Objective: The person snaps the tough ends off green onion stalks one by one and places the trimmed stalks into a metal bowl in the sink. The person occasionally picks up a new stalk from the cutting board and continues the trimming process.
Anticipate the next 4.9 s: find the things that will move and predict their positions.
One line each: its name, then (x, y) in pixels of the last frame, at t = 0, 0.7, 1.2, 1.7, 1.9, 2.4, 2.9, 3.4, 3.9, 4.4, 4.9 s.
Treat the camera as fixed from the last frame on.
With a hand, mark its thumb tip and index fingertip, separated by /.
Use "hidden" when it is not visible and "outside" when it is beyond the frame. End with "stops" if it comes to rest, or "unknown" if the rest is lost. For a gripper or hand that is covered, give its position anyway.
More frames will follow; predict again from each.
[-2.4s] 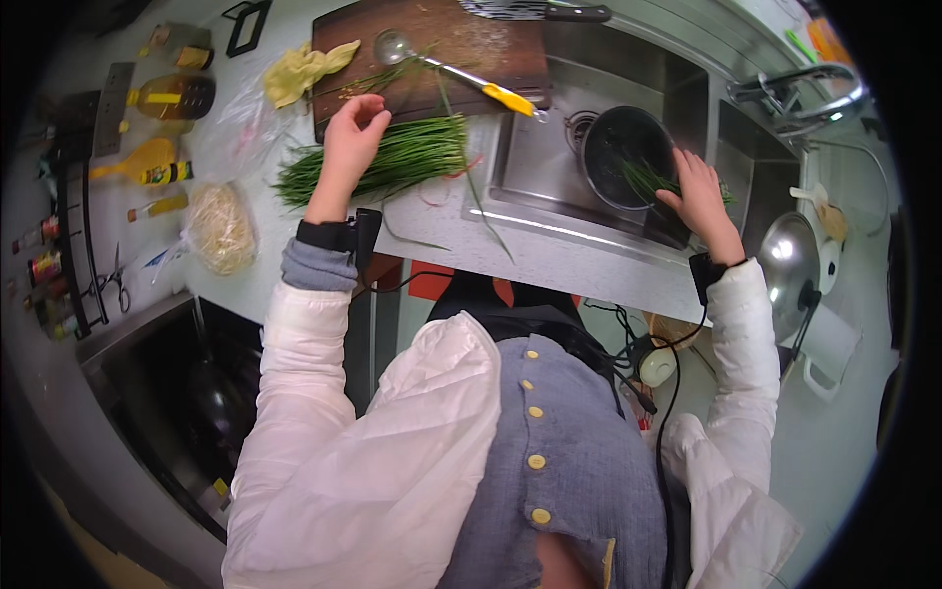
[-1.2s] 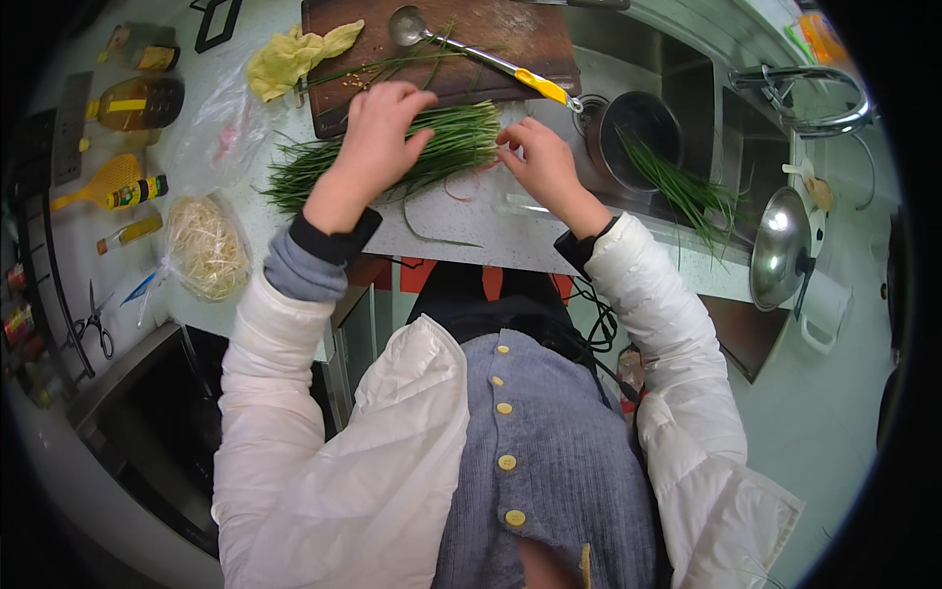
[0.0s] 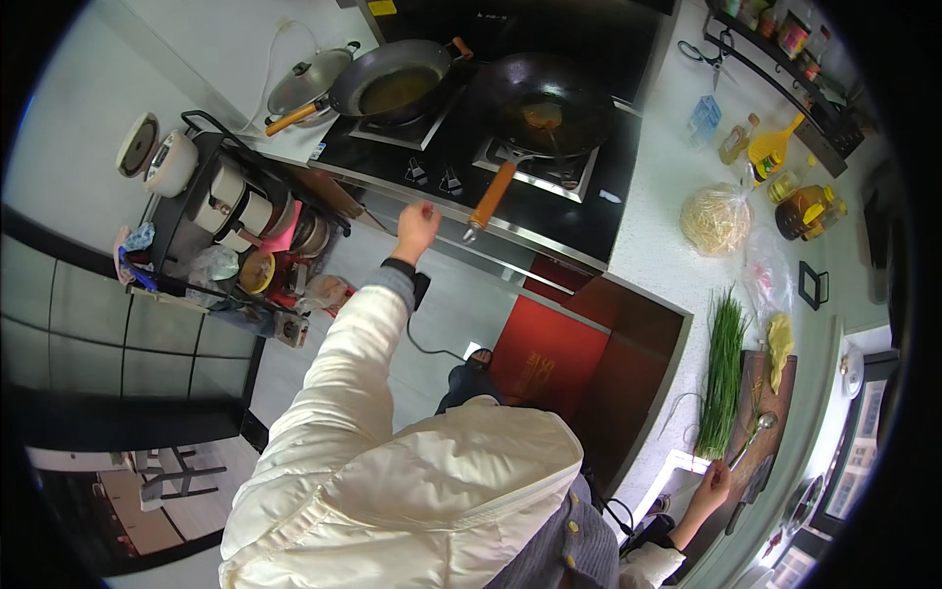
handful of green onion stalks: hidden hidden hidden hidden hidden hidden hidden hidden hidden (734, 480) (716, 472)
left hand: (439, 213)/(430, 208) (433, 167)/(423, 147) (463, 185)/(457, 168) (459, 145)/(454, 121) (611, 231)/(619, 219) (728, 433)/(732, 431) (710, 432)/(715, 436) (740, 445)/(739, 443) (754, 465)/(749, 463) (746, 409)/(742, 406) (739, 454)/(738, 456)
right hand: (714, 465)/(715, 463) (677, 489)/(676, 488) (667, 486)/(668, 483) (679, 502)/(680, 501) (689, 498)/(691, 497) (695, 465)/(696, 463) (701, 448)/(700, 451) (734, 463)/(732, 464) (753, 480)/(751, 472) (735, 507)/(732, 500) (724, 492)/(718, 488)

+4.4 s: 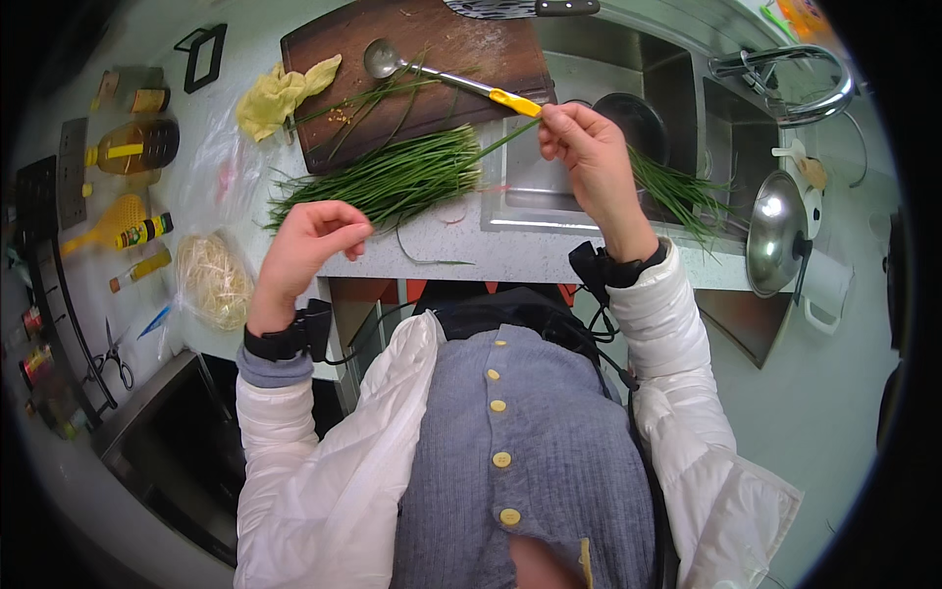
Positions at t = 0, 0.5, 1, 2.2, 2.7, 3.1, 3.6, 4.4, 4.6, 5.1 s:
handful of green onion stalks: (497, 144) (488, 215) hidden (429, 204) (377, 217) (401, 223) (347, 223) (383, 190) stops
left hand: (364, 230)/(366, 233) (446, 166)/(453, 140) (399, 177)/(410, 175) (462, 155)/(462, 158) (388, 170)/(401, 173) (416, 174)/(436, 192) (360, 168)/(370, 191) (436, 182)/(439, 179) (444, 182)/(447, 185) (443, 171)/(443, 173)
right hand: (553, 111)/(539, 116) (524, 171)/(520, 175) (477, 180)/(485, 172) (479, 136)/(474, 150) (481, 71)/(476, 41) (422, 163)/(422, 167) (495, 144)/(496, 127) (474, 146)/(472, 147) (460, 161)/(457, 165) (456, 164)/(456, 174)

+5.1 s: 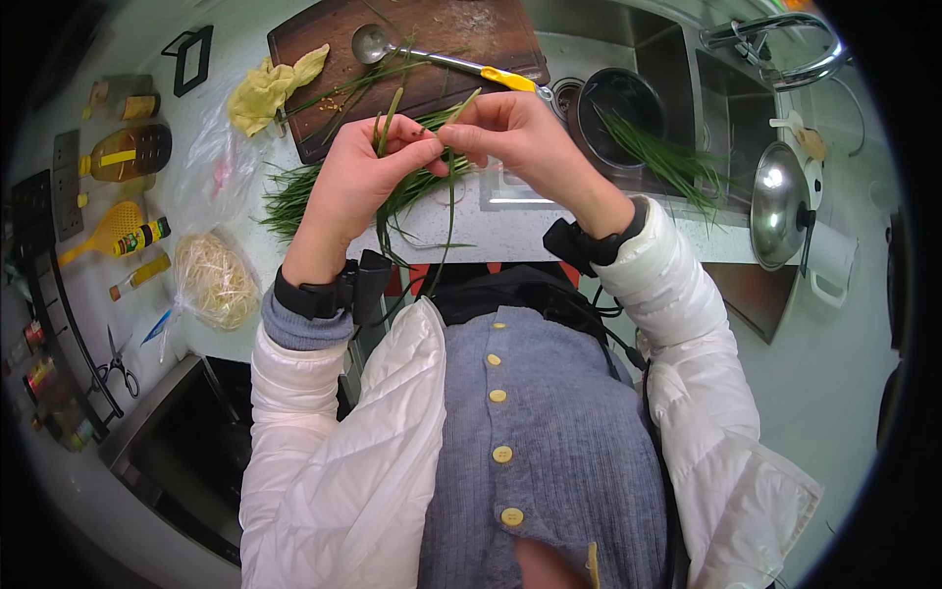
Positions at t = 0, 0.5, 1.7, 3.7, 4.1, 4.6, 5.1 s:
handful of green onion stalks: (383, 165) (351, 202) (365, 198) (378, 165) (390, 171) (397, 158) (394, 173)
left hand: (437, 144)/(437, 147) (361, 153)/(382, 162) (375, 189)/(417, 146) (412, 174)/(409, 151) (434, 157)/(444, 159) (444, 152)/(447, 148) (444, 155)/(439, 156)
right hand: (450, 137)/(451, 148) (467, 45)/(461, 37) (433, 92)/(415, 82) (474, 165)/(477, 162) (471, 121)/(468, 133) (465, 133)/(465, 142) (469, 122)/(461, 131)

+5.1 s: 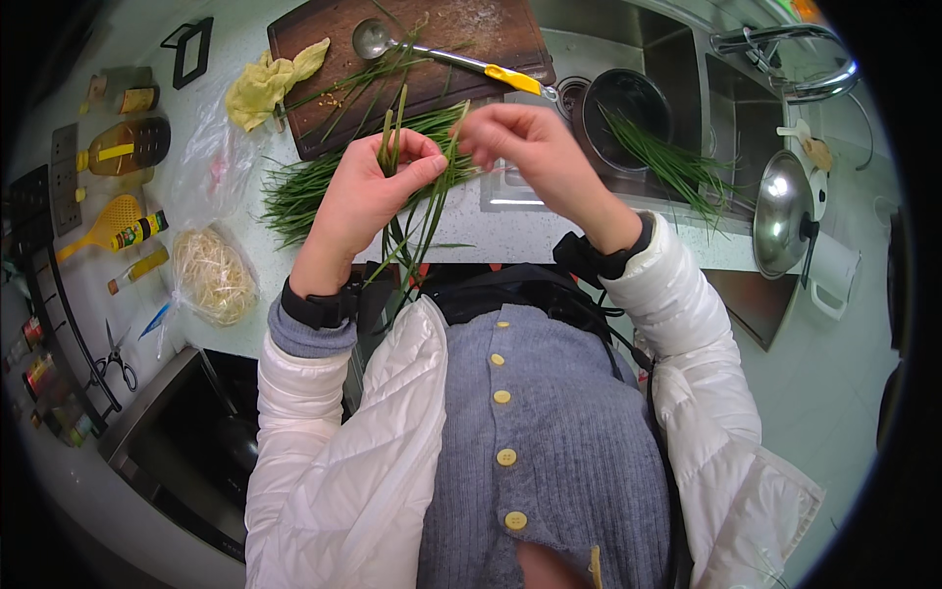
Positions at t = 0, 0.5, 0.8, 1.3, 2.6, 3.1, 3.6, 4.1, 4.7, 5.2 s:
handful of green onion stalks: (391, 177) (390, 198) (392, 195) (372, 197) (365, 175) (295, 188) (390, 152) (375, 173) (350, 176) (373, 179)
left hand: (443, 159)/(439, 160) (424, 152)/(428, 155) (418, 148)/(419, 150) (408, 171)/(403, 171) (413, 164)/(412, 162) (328, 162)/(321, 167) (435, 151)/(432, 141) (429, 159)/(434, 166) (387, 142)/(399, 150) (407, 166)/(412, 176)
right hand: (470, 125)/(462, 134) (436, 144)/(447, 162) (434, 122)/(432, 138) (438, 111)/(437, 125) (486, 115)/(484, 115) (478, 132)/(479, 125) (474, 128)/(469, 131) (461, 135)/(452, 115) (461, 130)/(457, 132) (466, 137)/(467, 136)

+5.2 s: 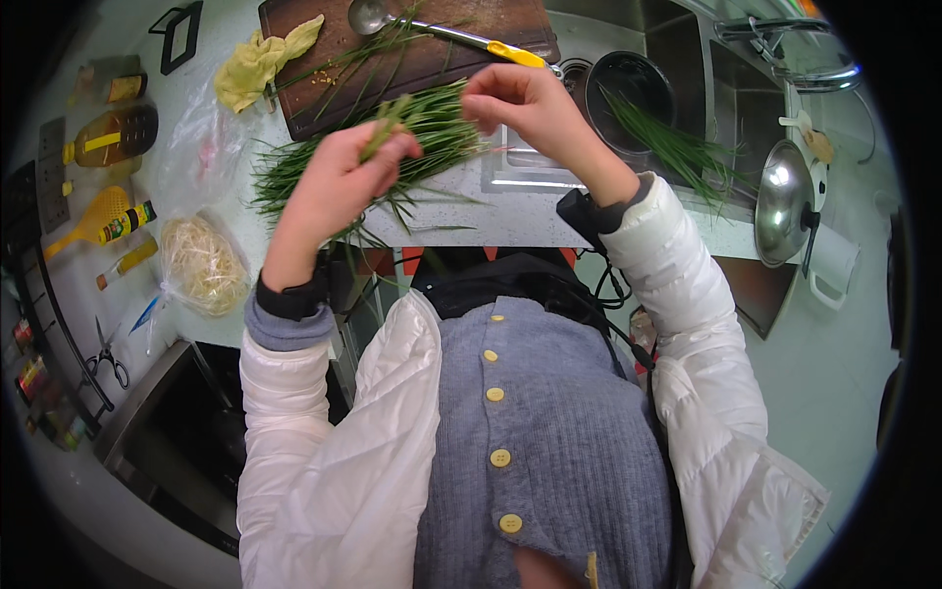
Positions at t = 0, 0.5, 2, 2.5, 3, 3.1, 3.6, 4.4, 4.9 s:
handful of green onion stalks: (371, 155) (334, 150) (341, 173) (347, 170) (387, 162) (383, 162) (330, 170) (355, 156) (387, 160)
left hand: (408, 141)/(412, 152) (374, 134)/(375, 133) (380, 148)/(379, 154) (378, 136)/(392, 147) (426, 167)/(414, 147) (432, 168)/(415, 154) (371, 165)/(355, 164) (390, 152)/(391, 143) (445, 160)/(451, 153)
right hand: (470, 112)/(471, 111) (487, 145)/(488, 138) (493, 109)/(494, 115) (483, 151)/(486, 143) (462, 156)/(466, 152) (455, 148)/(457, 143) (454, 93)/(451, 97) (477, 139)/(479, 133) (467, 127)/(466, 130)

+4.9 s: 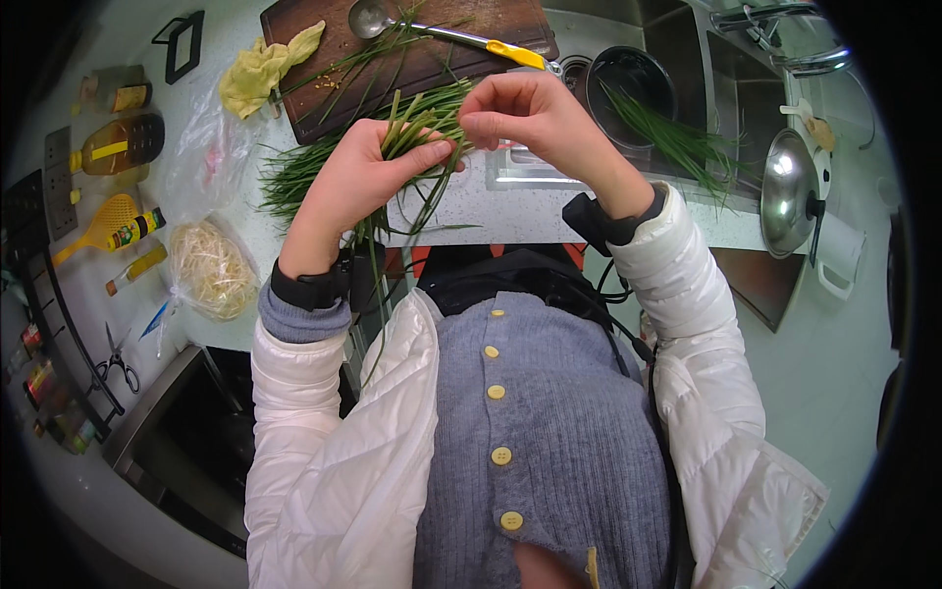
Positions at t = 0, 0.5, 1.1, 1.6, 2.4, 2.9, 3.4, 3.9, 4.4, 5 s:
handful of green onion stalks: (391, 159) (383, 162) (192, 203) (250, 180) (403, 167) (406, 166) (398, 163) (352, 174) (323, 175) (335, 162)
left hand: (448, 157)/(454, 150) (434, 154)/(443, 157) (193, 175)/(213, 160) (285, 170)/(288, 160) (449, 153)/(449, 149) (444, 133)/(455, 139) (447, 147)/(445, 143) (385, 144)/(395, 144) (345, 144)/(351, 153) (371, 141)/(366, 145)
right hand: (467, 123)/(467, 127) (450, 127)/(438, 121) (482, 148)/(481, 143) (476, 133)/(478, 134) (481, 117)/(468, 124) (475, 118)/(464, 132) (463, 133)/(471, 148) (440, 83)/(430, 61) (502, 81)/(492, 68) (489, 133)/(483, 124)

